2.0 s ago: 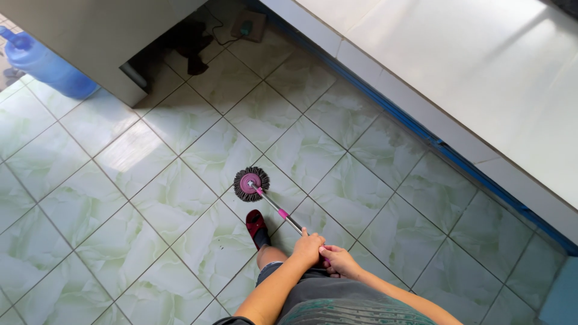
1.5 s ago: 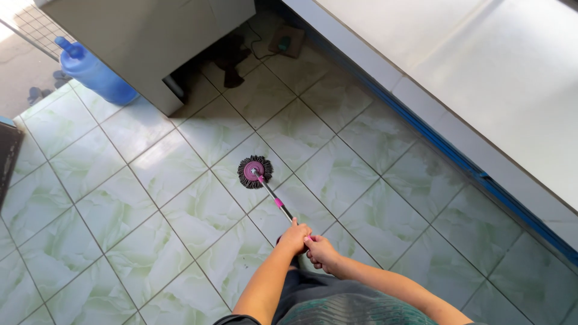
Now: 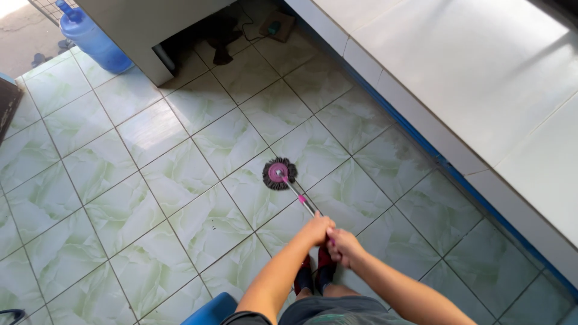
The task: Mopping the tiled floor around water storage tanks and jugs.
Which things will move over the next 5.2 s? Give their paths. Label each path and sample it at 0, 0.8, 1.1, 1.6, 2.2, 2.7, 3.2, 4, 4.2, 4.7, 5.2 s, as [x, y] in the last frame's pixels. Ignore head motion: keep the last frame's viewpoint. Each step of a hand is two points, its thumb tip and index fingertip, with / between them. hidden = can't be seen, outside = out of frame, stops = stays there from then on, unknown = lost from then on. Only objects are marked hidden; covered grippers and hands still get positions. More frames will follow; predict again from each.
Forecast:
pink spin mop with round gray head: [302, 199] [300, 221] [295, 217] [278, 196] [263, 173] [282, 201] [280, 200] [251, 154] [258, 166] [289, 202] [277, 186]
left hand: [330, 235]/[330, 232] [338, 263]/[338, 255] [335, 258]/[336, 251] [310, 235]/[314, 227] [287, 210]/[289, 203] [315, 244]/[316, 232] [312, 238]/[313, 230] [274, 190]/[276, 187] [283, 203]/[283, 201] [321, 245]/[322, 238] [302, 231]/[303, 224]
right hand: [328, 229]/[329, 235] [343, 259]/[342, 265] [336, 253]/[334, 259] [310, 225]/[308, 230] [287, 200]/[285, 205] [318, 236]/[316, 241] [310, 231]/[307, 234] [274, 183]/[272, 186] [281, 199]/[278, 205] [324, 241]/[320, 243] [302, 223]/[299, 227]

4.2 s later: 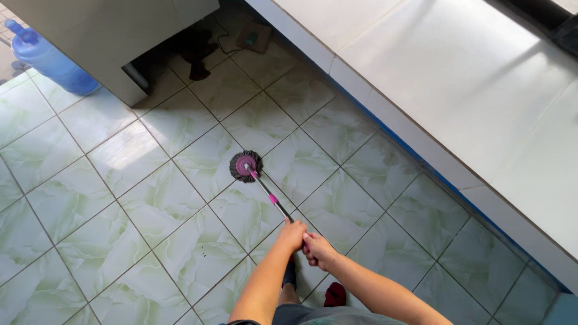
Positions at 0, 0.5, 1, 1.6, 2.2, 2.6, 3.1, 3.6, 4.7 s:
pink spin mop with round gray head: [273, 198] [312, 233] [297, 217] [265, 166] [282, 201] [297, 229] [280, 218] [252, 183] [274, 237]
left hand: [304, 233]/[303, 230] [353, 275]/[351, 267] [329, 262]/[329, 254] [291, 200]/[291, 198] [318, 240]/[318, 232] [339, 267]/[337, 260] [313, 258]/[313, 253] [274, 216]/[275, 214] [311, 272]/[310, 264]
right hand: [304, 232]/[302, 238] [356, 272]/[351, 274] [330, 255]/[327, 259] [290, 194]/[288, 199] [320, 234]/[317, 237] [341, 265]/[337, 268] [313, 254]/[310, 258] [274, 212]/[272, 220] [311, 266]/[307, 269]

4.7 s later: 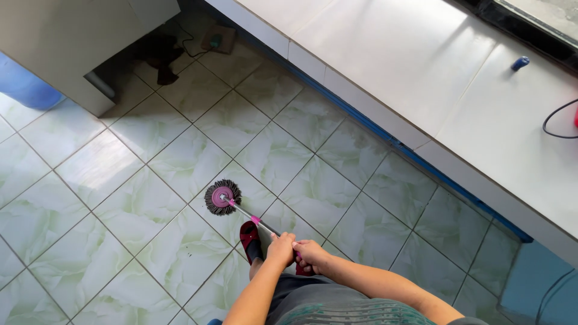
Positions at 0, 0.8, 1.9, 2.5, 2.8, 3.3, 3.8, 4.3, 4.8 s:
pink spin mop with round gray head: [255, 219] [222, 176] [178, 185] [147, 155] [128, 140] [137, 177] [131, 184] [110, 172] [78, 166]
left hand: [294, 249]/[293, 242] [258, 204]/[258, 203] [231, 194]/[231, 193] [197, 170]/[198, 170] [172, 156]/[174, 154] [190, 184]/[190, 182] [182, 184]/[182, 184] [162, 174]/[161, 173] [138, 165]/[136, 164]
right hand: [293, 243]/[290, 247] [254, 200]/[254, 208] [223, 189]/[226, 194] [187, 162]/[187, 168] [166, 148]/[168, 154] [182, 178]/[184, 183] [171, 178]/[174, 182] [149, 168]/[152, 172] [121, 157]/[124, 161]

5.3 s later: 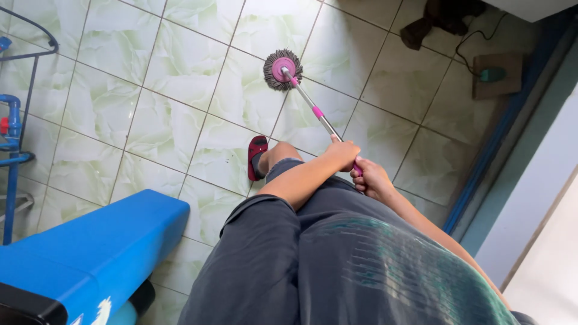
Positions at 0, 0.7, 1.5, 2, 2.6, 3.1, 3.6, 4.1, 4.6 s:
pink spin mop with round gray head: [317, 112] [280, 89] [221, 65] [227, 75] [158, 13] [154, 66] [161, 75] [168, 76] [150, 63]
left hand: [349, 163]/[352, 156] [317, 146]/[320, 139] [271, 105]/[271, 100] [272, 115]/[272, 106] [234, 47]/[233, 43] [222, 64]/[221, 63] [215, 60]/[216, 59] [208, 40]/[207, 40] [182, 19]/[177, 21]
right hand: [357, 158]/[355, 165] [320, 141]/[316, 146] [267, 100]/[267, 107] [268, 103]/[265, 111] [228, 36]/[229, 47] [214, 59]/[218, 70] [203, 56]/[213, 65] [192, 37]/[204, 33] [170, 24]/[183, 18]

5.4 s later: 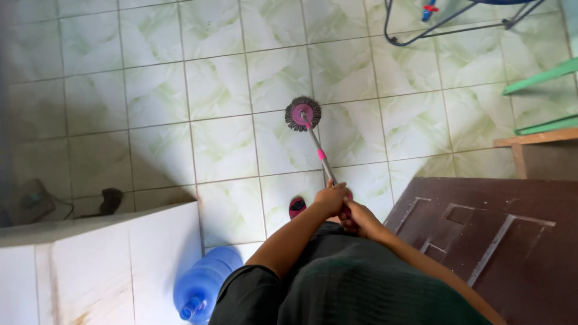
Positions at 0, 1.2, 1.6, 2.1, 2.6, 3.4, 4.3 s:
pink spin mop with round gray head: [322, 154] [319, 108] [279, 60] [263, 4] [295, 44] [322, 89] outside
left hand: [340, 206]/[344, 195] [350, 171]/[337, 147] [303, 112]/[295, 95] [282, 55]/[276, 40] [320, 93]/[314, 88] [355, 135]/[348, 126] [275, 34]/[273, 19]
right hand: [345, 195]/[344, 210] [336, 141]/[332, 151] [298, 93]/[296, 102] [279, 40]/[278, 50] [315, 75]/[315, 76] [348, 118]/[342, 117] [278, 22]/[282, 25]

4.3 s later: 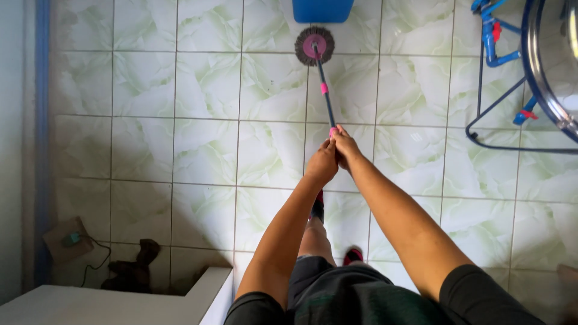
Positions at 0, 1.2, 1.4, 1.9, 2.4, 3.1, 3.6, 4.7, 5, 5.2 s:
pink spin mop with round gray head: [324, 88] [316, 273] [297, 246] [281, 265] [259, 250] outside [313, 261] [346, 242] [352, 265] [354, 240]
left hand: [332, 158]/[332, 138] outside/[349, 314] [316, 292]/[319, 280] [303, 323]/[308, 313] [279, 295]/[285, 286] outside outside/[325, 302] [350, 319]/[358, 305] outside [359, 308]/[365, 296]
right hand: [334, 130]/[336, 125] outside/[343, 324] [314, 322]/[317, 294] outside outside/[278, 308] outside outside/[311, 323] outside/[355, 309] outside [355, 319]/[360, 297]

